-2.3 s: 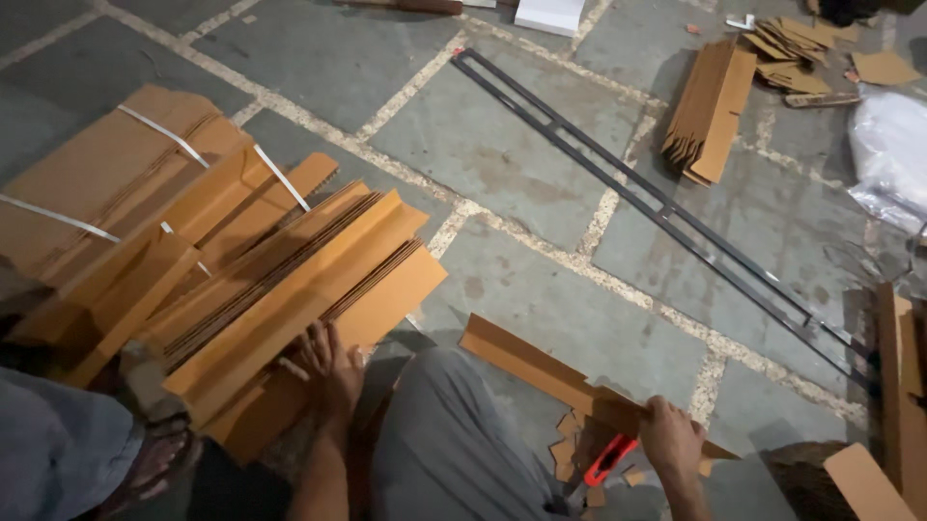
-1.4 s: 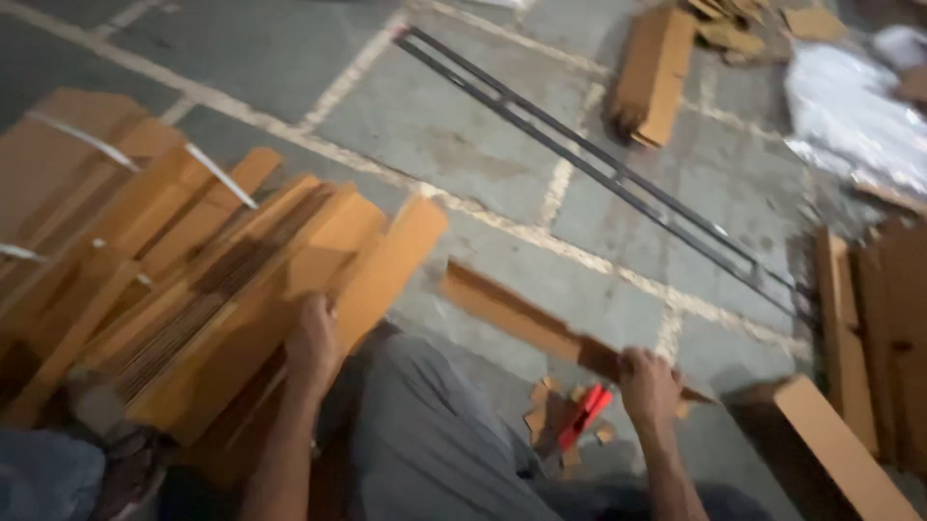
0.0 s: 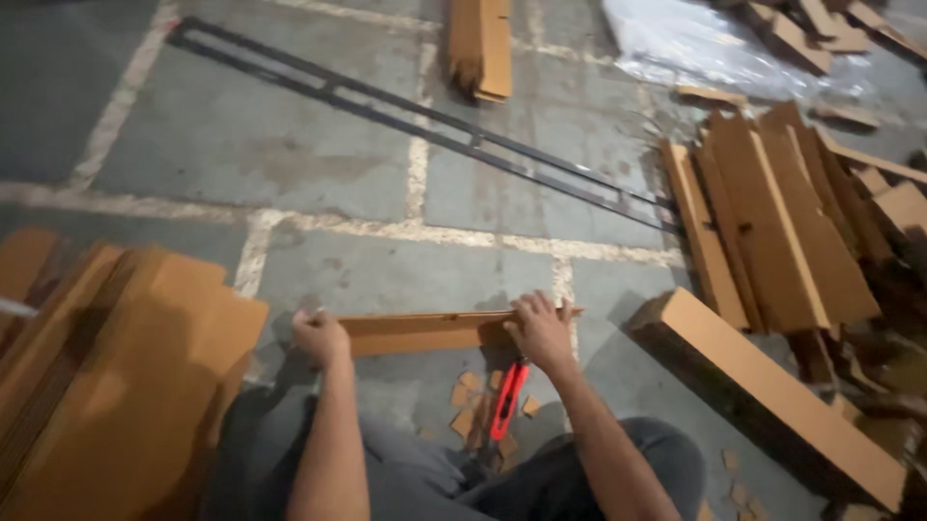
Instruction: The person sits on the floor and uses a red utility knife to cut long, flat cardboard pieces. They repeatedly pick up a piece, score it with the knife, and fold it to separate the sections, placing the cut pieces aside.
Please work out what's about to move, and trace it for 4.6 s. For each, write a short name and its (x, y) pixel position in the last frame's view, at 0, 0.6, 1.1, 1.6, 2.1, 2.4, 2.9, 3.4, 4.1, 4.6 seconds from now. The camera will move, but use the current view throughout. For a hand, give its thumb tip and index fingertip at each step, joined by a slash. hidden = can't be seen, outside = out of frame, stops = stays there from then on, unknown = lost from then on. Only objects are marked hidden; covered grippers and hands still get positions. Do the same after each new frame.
red utility knife: (507, 402) (507, 402) (507, 402) (507, 402) (509, 407) (514, 398) (465, 371) (462, 375) (459, 363) (468, 369)
notched cardboard template strip: (442, 334) (454, 338) (457, 346) (451, 338) (451, 355) (451, 356) (445, 351) stops
long folded cardboard strip: (442, 321) (454, 325) (456, 334) (450, 328) (451, 341) (451, 343) (446, 338) stops
left hand: (320, 311)/(302, 314) (337, 310)/(317, 316) (333, 322)/(321, 326) (443, 328)/(440, 323) (440, 338)/(438, 339) (435, 344)/(437, 344) (436, 340)/(435, 341) (435, 339)/(434, 342) (436, 341)/(435, 343) (438, 334)/(443, 329)
right hand: (521, 326)/(522, 308) (580, 311)/(583, 305) (579, 314)/(577, 317) (578, 308)/(582, 309) (511, 415)/(496, 400) (504, 401)/(509, 385) (462, 387)/(472, 370) (460, 386)/(470, 383) (456, 375)/(470, 373) (467, 384)/(479, 374)

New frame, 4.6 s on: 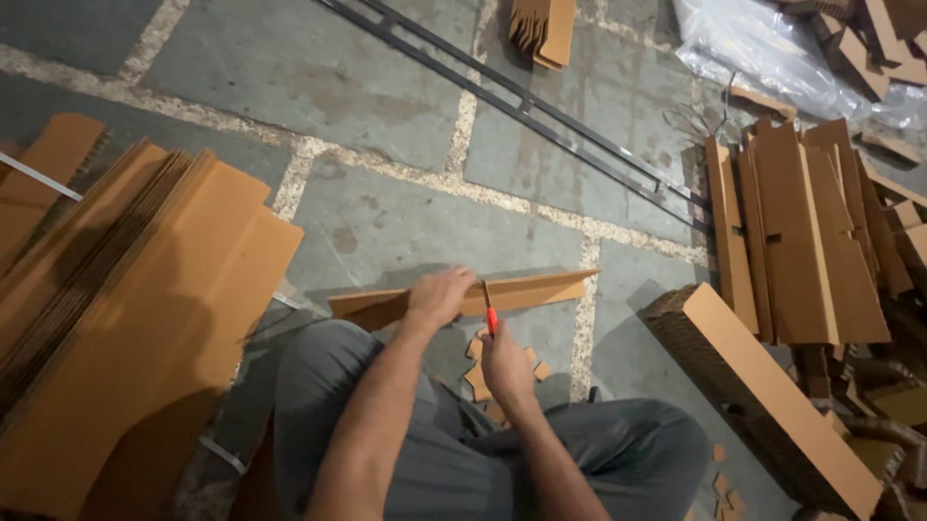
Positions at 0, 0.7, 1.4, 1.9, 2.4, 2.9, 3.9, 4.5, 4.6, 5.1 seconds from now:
red utility knife: (492, 323) (496, 325) (496, 324) (494, 308) (500, 313) (489, 377) (514, 382) stops
notched cardboard template strip: (469, 300) (472, 301) (471, 301) (472, 294) (473, 291) (472, 297) (474, 332) stops
long folded cardboard strip: (469, 288) (472, 291) (471, 290) (473, 285) (473, 279) (471, 283) (479, 234) (525, 268) (534, 270) (492, 252)
left hand: (463, 285)/(468, 282) (467, 289)/(469, 289) (467, 287)/(470, 288) (467, 290)/(469, 291) (467, 281)/(469, 281) (459, 294)/(461, 273) (496, 300)/(491, 272) (497, 301)/(517, 308) (502, 305)/(518, 309) (472, 281)/(474, 272)
right hand: (487, 338)/(498, 330) (489, 340)/(502, 336) (488, 340)/(502, 334) (491, 322)/(497, 326) (495, 336)/(506, 329) (491, 351)/(493, 337) (526, 279)/(528, 264) (539, 312)/(528, 313) (539, 319)/(537, 319) (553, 327)/(544, 324)

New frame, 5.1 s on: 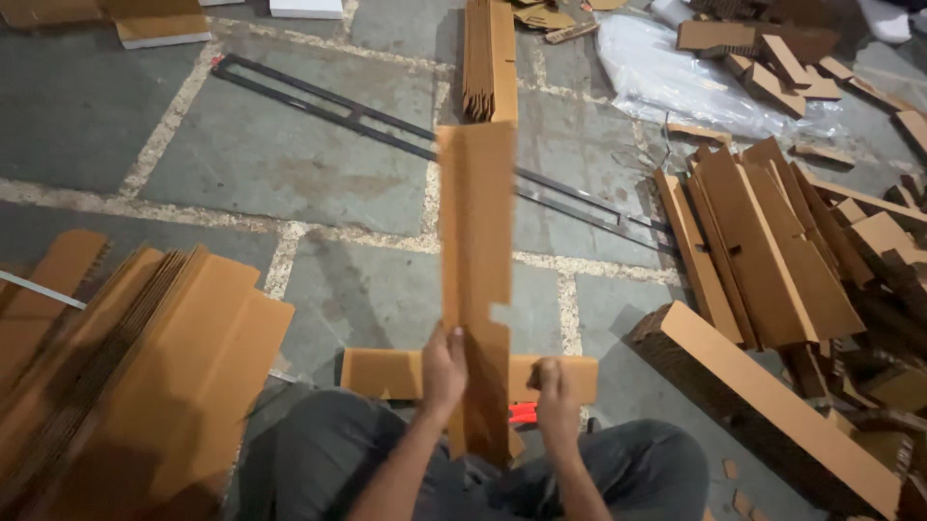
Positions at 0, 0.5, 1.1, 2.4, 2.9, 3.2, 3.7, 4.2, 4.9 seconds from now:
notched cardboard template strip: (471, 376) (471, 376) (471, 376) (468, 359) (473, 286) (452, 324) (474, 338) (485, 332) (487, 334)
long folded cardboard strip: (475, 301) (554, 251) (719, 269) hidden hidden hidden hidden hidden hidden
long folded cardboard strip: hidden hidden hidden (219, 420) (383, 242) (438, 324) (468, 334) stops
left hand: (460, 330)/(462, 323) (454, 331)/(440, 302) (385, 319)/(372, 295) (204, 399)/(193, 390) (368, 285)/(372, 270) (405, 328)/(426, 306) (365, 303)/(344, 303) (363, 305)/(345, 305) (363, 312)/(339, 299)
right hand: (544, 365)/(535, 364) (614, 372)/(621, 364) (588, 345)/(595, 331) (524, 356)/(521, 345) (525, 350)/(528, 332) (510, 357)/(510, 340) (519, 342)/(508, 328) (584, 333)/(590, 334) (581, 326)/(587, 330)

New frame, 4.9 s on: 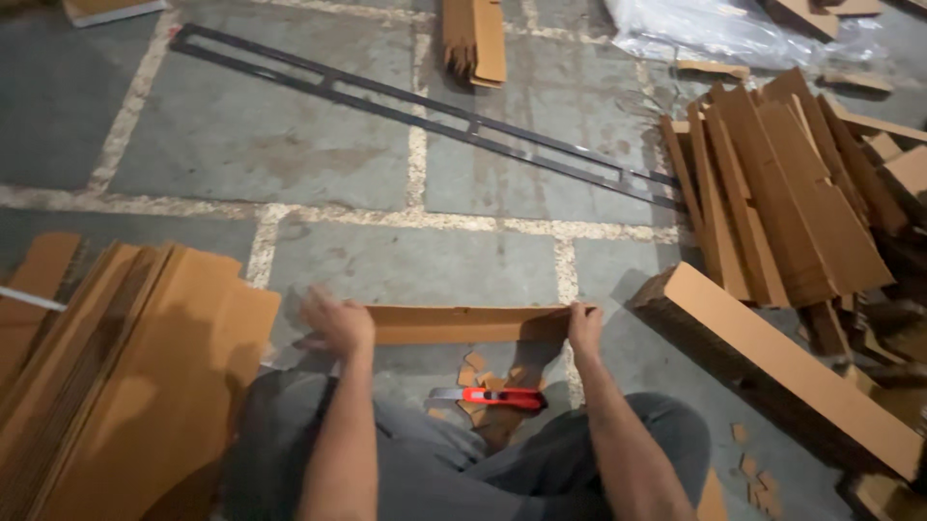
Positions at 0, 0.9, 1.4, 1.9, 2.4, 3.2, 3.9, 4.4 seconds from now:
red utility knife: (495, 397) (475, 391) (497, 370) (456, 350) (451, 340) (470, 349) (458, 342) (451, 334)
notched cardboard template strip: (459, 324) (453, 335) (448, 333) (443, 331) (443, 326) stops
left hand: (343, 299)/(318, 287) (444, 321)/(443, 322) (436, 324)/(436, 323) (434, 323)/(435, 321) (434, 329)/(431, 324) (425, 313)/(439, 298) (439, 314)/(439, 314) (437, 314)/(440, 315)
right hand: (576, 297)/(582, 300) (488, 388)/(485, 363) (492, 376)/(499, 364) (463, 365)/(471, 341) (458, 349)/(465, 355) (476, 365)/(488, 358) (468, 360)/(480, 353) (464, 353)/(476, 348)

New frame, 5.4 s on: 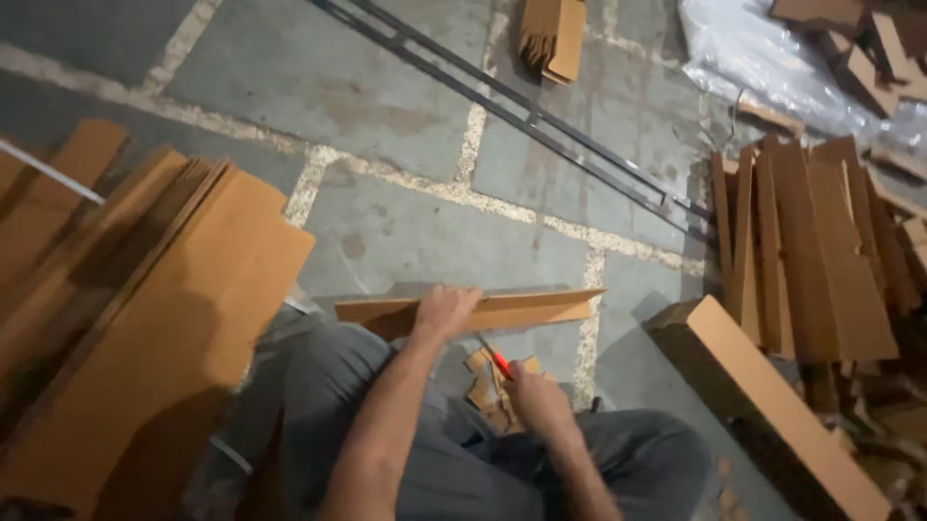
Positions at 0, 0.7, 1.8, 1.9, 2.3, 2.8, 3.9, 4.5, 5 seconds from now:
red utility knife: (503, 366) (527, 404) stops
notched cardboard template strip: (477, 314) (483, 327) (455, 339) (455, 339) (455, 339) (455, 339) (500, 325) (549, 279) (529, 307)
long folded cardboard strip: (477, 302) (482, 317) (567, 297) (568, 296) (566, 308) (472, 268) hidden hidden hidden
left hand: (470, 308)/(471, 307) (475, 339)/(475, 311) (506, 336)/(516, 328) (517, 338)/(529, 339) (517, 337)/(520, 326) (465, 303)/(464, 291) (290, 309)/(277, 292) (203, 334)/(133, 316) (187, 349)/(161, 323)
right hand: (505, 395)/(509, 389) (490, 321)/(485, 316) (568, 341)/(559, 335) (570, 341)/(563, 339) (561, 335)/(571, 349) (511, 383)/(520, 359) (534, 348)/(527, 314) (576, 322)/(573, 302) (553, 332)/(556, 324)

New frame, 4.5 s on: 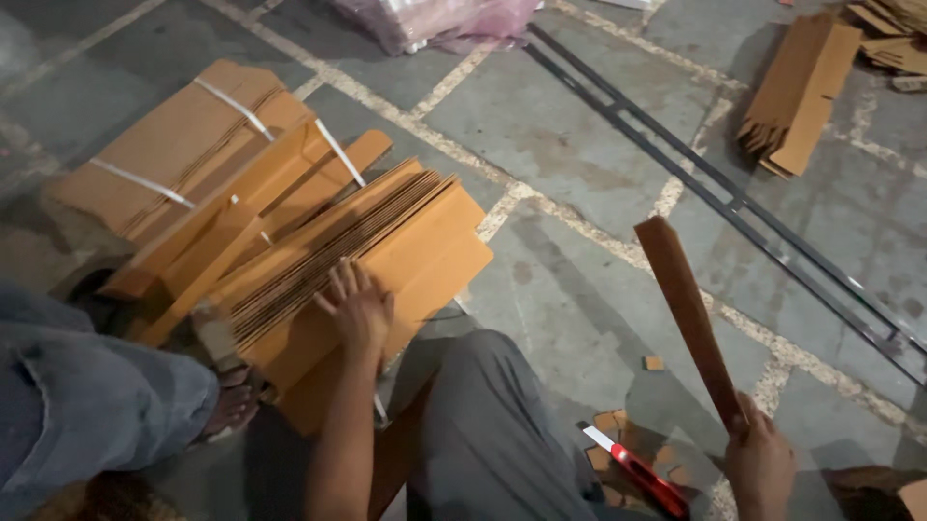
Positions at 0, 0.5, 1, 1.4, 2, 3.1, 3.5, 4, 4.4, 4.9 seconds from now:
notched cardboard template strip: (710, 362) (673, 385) (696, 317) (639, 316) (736, 347) (625, 389) (610, 370) (601, 366) (605, 361) (607, 371)
long folded cardboard strip: (369, 289) (367, 288) (495, 181) (633, 315) (732, 344) (631, 375) (621, 359) (615, 354) (619, 349) (618, 360)
left hand: (388, 295)/(353, 265) (373, 303)/(365, 277) (462, 230)/(456, 215) (618, 348)/(649, 339) (700, 456)/(699, 427) (538, 285)/(525, 281) (526, 282)/(520, 282) (520, 284)/(503, 279) (519, 285)/(504, 280) (611, 350)/(599, 331)
right hand: (733, 419)/(735, 396) (697, 421)/(702, 414) (722, 400)/(735, 391) (673, 389)/(691, 370) (778, 414)/(798, 405) (784, 448)/(793, 456) (766, 429)/(760, 429) (757, 415)/(751, 420) (756, 412)/(753, 421) (761, 412)/(759, 420)

